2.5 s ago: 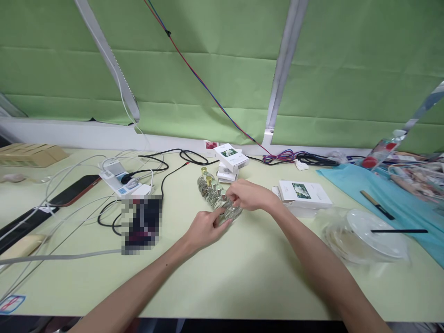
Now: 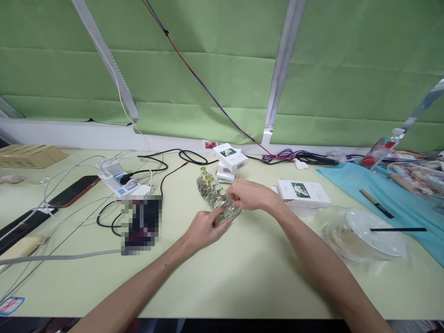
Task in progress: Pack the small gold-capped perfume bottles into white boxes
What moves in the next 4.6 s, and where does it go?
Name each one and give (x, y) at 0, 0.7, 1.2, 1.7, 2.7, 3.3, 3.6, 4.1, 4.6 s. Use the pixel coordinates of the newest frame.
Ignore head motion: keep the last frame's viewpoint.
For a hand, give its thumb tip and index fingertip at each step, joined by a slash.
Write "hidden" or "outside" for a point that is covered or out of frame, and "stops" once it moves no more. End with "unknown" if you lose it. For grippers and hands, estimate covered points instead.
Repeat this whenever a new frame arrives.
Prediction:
gold perfume spray cap: hidden hidden hidden hidden (235, 200) (248, 187) (246, 186) hidden hidden
right hand: (240, 202)/(239, 204) (240, 202)/(239, 204) (238, 204)/(238, 205) (238, 205)/(238, 206) (241, 206)/(236, 206) (256, 187)/(247, 182) (254, 189)/(244, 186) (253, 189)/(247, 191) (253, 191)/(247, 191)

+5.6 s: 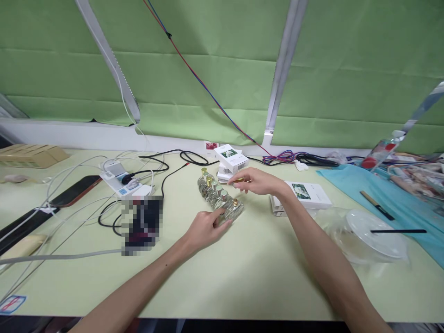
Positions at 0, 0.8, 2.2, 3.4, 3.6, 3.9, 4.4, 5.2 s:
gold perfume spray cap: (243, 179) (235, 193) (234, 198) (236, 198) (235, 198) (235, 199) (234, 200) (234, 203)
right hand: (235, 186)/(228, 186) (238, 195)/(233, 197) (239, 201)/(240, 204) (238, 204)/(236, 203) unknown

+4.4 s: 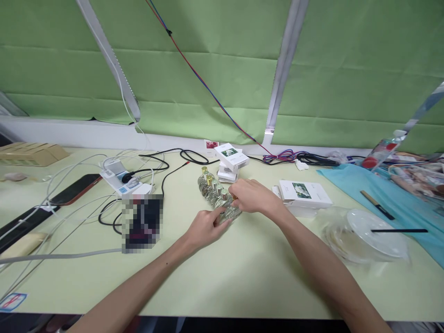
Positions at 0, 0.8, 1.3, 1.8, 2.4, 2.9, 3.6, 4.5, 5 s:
cluster of small glass perfume bottles: (219, 195) (220, 195) (219, 196) (219, 196) (215, 197) (214, 198) (216, 198) (213, 199) (210, 191)
gold perfume spray cap: (235, 199) (234, 202) hidden hidden (233, 200) (233, 201) (233, 200) (236, 196) (234, 184)
left hand: (229, 220)/(227, 216) (230, 221)/(226, 219) (230, 220)/(226, 219) (230, 220)/(226, 219) (222, 212)/(215, 223) (195, 188)/(195, 180) (198, 184)/(199, 178) (195, 191)/(192, 184) (195, 192)/(188, 184)
right hand: (235, 203)/(238, 203) (243, 198)/(238, 206) (239, 201)/(236, 201) (236, 203)/(235, 201) (232, 204)/(234, 204) (230, 212)/(235, 206) (228, 215)/(234, 205) (231, 208)/(234, 187) (235, 193)/(237, 190)

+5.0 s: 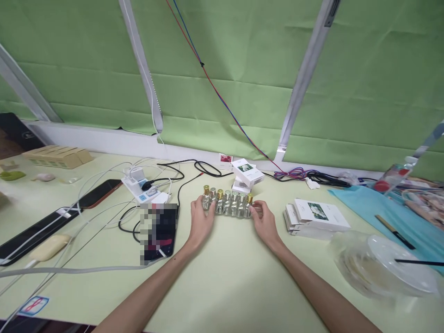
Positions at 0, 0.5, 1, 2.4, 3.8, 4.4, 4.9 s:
white box with green flower picture: (247, 171) (247, 171) (247, 171) (247, 171) (247, 170) (249, 170) (232, 172)
left hand: (213, 203)/(206, 195) (216, 210)/(205, 195) (218, 209)/(207, 194) (215, 207)/(205, 193) (240, 231)/(238, 244) (239, 231)/(240, 243) (232, 213)/(233, 210)
right hand: (252, 207)/(253, 204) (246, 214)/(252, 205) (248, 215)/(250, 206) (248, 216)/(249, 203) (251, 177)/(259, 166) (250, 179)/(257, 169) (246, 187)/(247, 168)

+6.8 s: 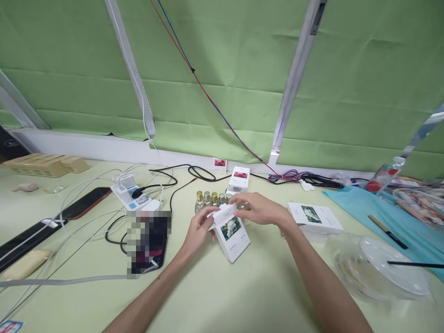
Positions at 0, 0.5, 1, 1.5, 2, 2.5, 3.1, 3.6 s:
white box with green flower picture: (232, 232) (233, 237) (239, 239) (231, 233) (225, 232) (225, 232) (235, 243) (240, 259)
small silver-topped glass perfume bottle: hidden hidden hidden hidden hidden hidden (229, 208) (229, 217)
left hand: (219, 216)/(220, 213) (220, 215)/(222, 214) (230, 224)/(231, 224) (214, 209)/(224, 214) (215, 218)/(218, 207) (236, 238)/(227, 204) (238, 256)/(242, 226) (241, 278)/(253, 244)
right hand: (236, 212)/(230, 207) (243, 221)/(241, 216) (242, 217)/(241, 213) (241, 216)/(241, 213) (239, 220)/(241, 214) (230, 227)/(237, 220) (231, 201)/(225, 195) (229, 207)/(227, 206)

